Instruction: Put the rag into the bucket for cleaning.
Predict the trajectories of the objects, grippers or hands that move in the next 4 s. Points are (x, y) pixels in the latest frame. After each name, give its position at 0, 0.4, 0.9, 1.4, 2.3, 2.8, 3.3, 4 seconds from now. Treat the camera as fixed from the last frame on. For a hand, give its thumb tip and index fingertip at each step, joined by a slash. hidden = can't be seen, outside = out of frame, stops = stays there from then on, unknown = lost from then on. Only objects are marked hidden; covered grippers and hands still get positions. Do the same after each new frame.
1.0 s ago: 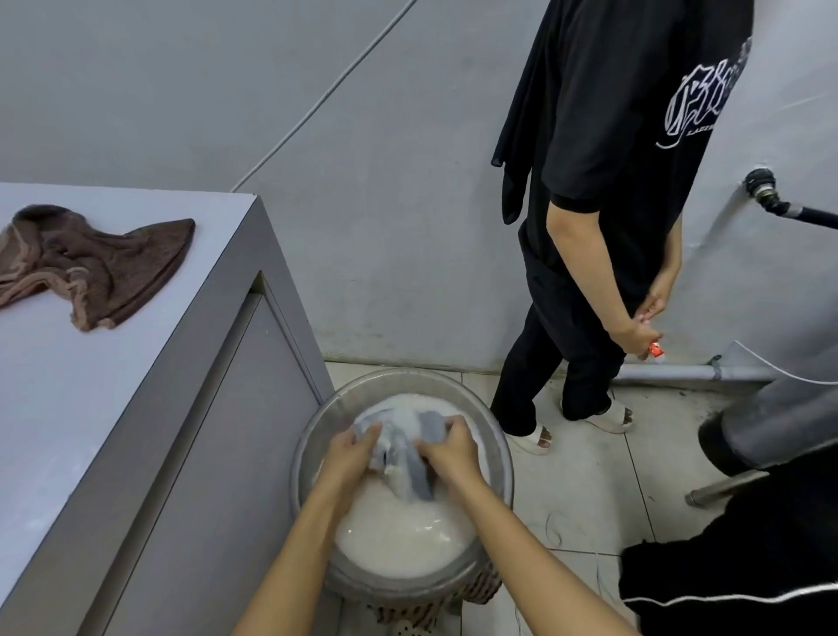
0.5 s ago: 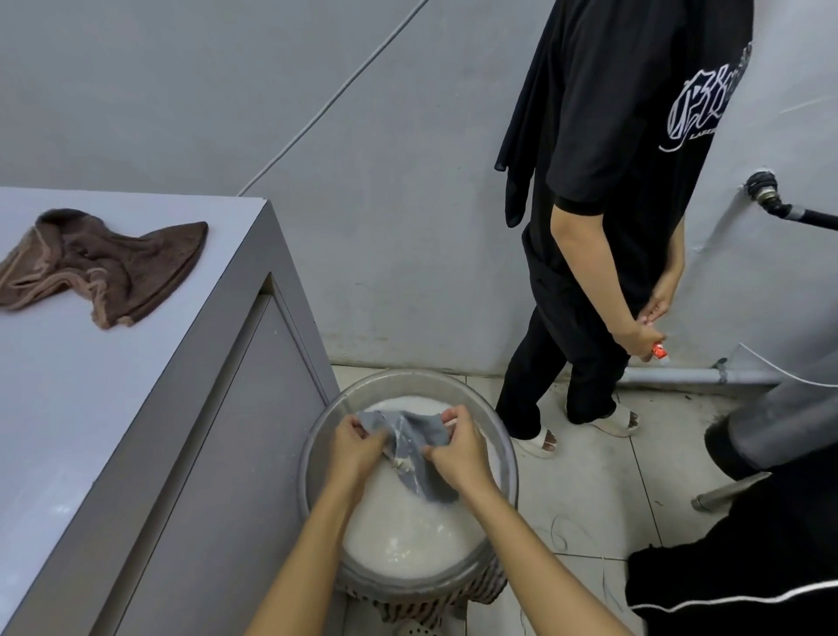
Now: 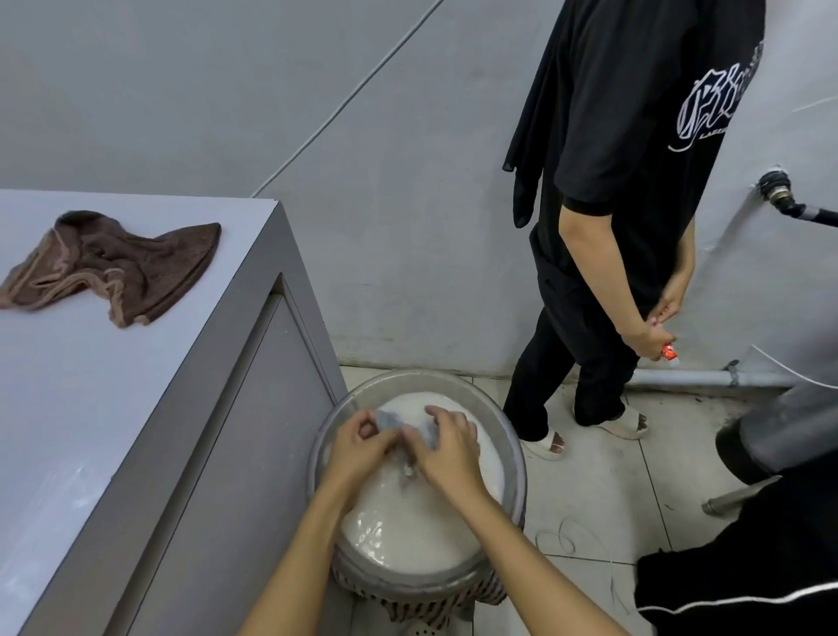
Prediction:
grey wet rag: (403, 433) (392, 464) (392, 441) (412, 436) (418, 441) (420, 445) (423, 449) (418, 443)
left hand: (397, 435)/(393, 431) (369, 409)/(377, 400) (392, 382)/(397, 388) (362, 357)/(371, 353) (398, 424)/(398, 439) (402, 433)/(406, 431) (408, 437)/(410, 449) (408, 442)/(417, 419)
right hand: (406, 423)/(425, 405) (381, 452)/(389, 431) (394, 437)/(404, 433) (460, 457)/(452, 451) (449, 439)/(440, 447) (442, 431)/(425, 413) (445, 429)/(430, 423) (439, 453)/(425, 435)

